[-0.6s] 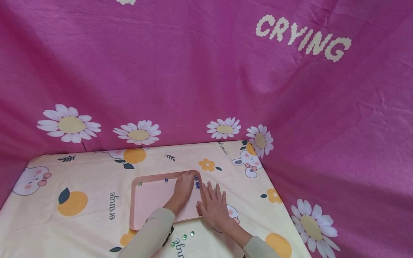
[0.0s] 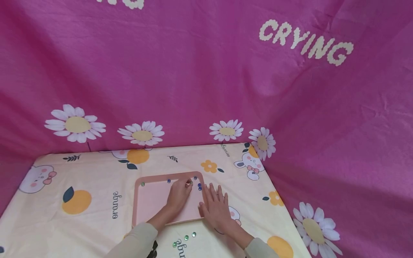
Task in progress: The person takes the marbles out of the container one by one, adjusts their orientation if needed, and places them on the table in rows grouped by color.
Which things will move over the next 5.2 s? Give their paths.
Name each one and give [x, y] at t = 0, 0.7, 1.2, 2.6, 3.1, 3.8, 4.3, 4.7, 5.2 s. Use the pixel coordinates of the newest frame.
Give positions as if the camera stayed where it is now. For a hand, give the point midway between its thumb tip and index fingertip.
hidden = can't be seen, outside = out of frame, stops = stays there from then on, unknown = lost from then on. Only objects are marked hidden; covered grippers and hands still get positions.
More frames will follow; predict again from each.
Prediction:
green glass marble: [188, 183] [180, 214] [174, 239] [165, 245] stops
left hand: [195, 180] [187, 210] [180, 233] [173, 240] [182, 224] [196, 184] [201, 179] stops

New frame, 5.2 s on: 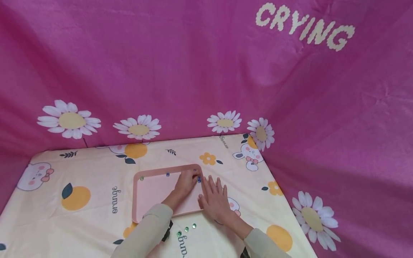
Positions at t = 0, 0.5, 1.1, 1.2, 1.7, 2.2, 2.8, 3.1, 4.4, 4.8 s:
left hand: [203, 173] [202, 173] [197, 174] [196, 175] [179, 177] [145, 185] unknown

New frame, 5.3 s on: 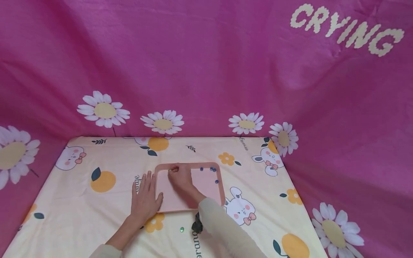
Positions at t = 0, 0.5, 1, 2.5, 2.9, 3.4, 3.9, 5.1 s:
green glass marble: [170, 171] [177, 191] [174, 220] [172, 224] stops
right hand: [174, 169] [180, 187] [178, 216] [175, 219] [179, 207] [206, 180] [217, 178] [217, 181]

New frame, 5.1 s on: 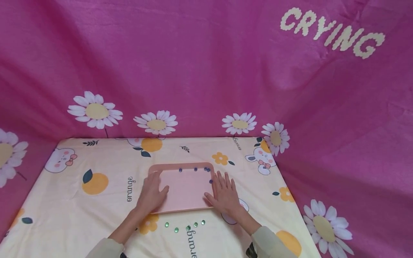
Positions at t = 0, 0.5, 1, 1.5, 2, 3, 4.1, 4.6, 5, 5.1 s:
blue glass marble: [210, 181] [210, 181] [210, 181] [207, 180] [205, 187] [211, 231] stops
left hand: [170, 176] [202, 179] [216, 176] [212, 177] [210, 184] [215, 227] [210, 203] [189, 169] [186, 167] [186, 167]

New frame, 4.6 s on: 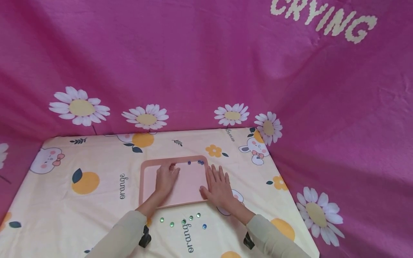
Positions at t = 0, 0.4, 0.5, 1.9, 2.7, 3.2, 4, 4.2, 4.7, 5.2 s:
blue glass marble: [174, 164] [173, 164] [173, 165] [190, 196] [196, 224] [195, 227] stops
left hand: [182, 164] [180, 162] [179, 162] [195, 192] [201, 222] [200, 225] [201, 226] [201, 226] [200, 208] [194, 169]

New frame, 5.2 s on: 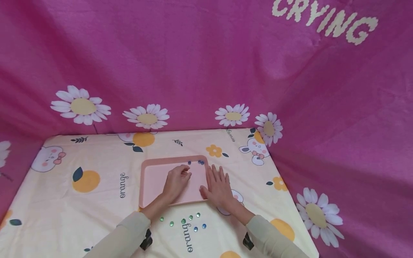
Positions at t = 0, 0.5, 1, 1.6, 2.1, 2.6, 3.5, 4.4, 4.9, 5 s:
blue glass marble: [189, 163] [189, 163] [189, 163] [188, 169] [186, 187] [187, 218] [186, 230] [185, 232] hidden hidden
left hand: [194, 169] [194, 162] [194, 163] [193, 166] [191, 185] [192, 214] [192, 226] [191, 228] [192, 221] [193, 219]

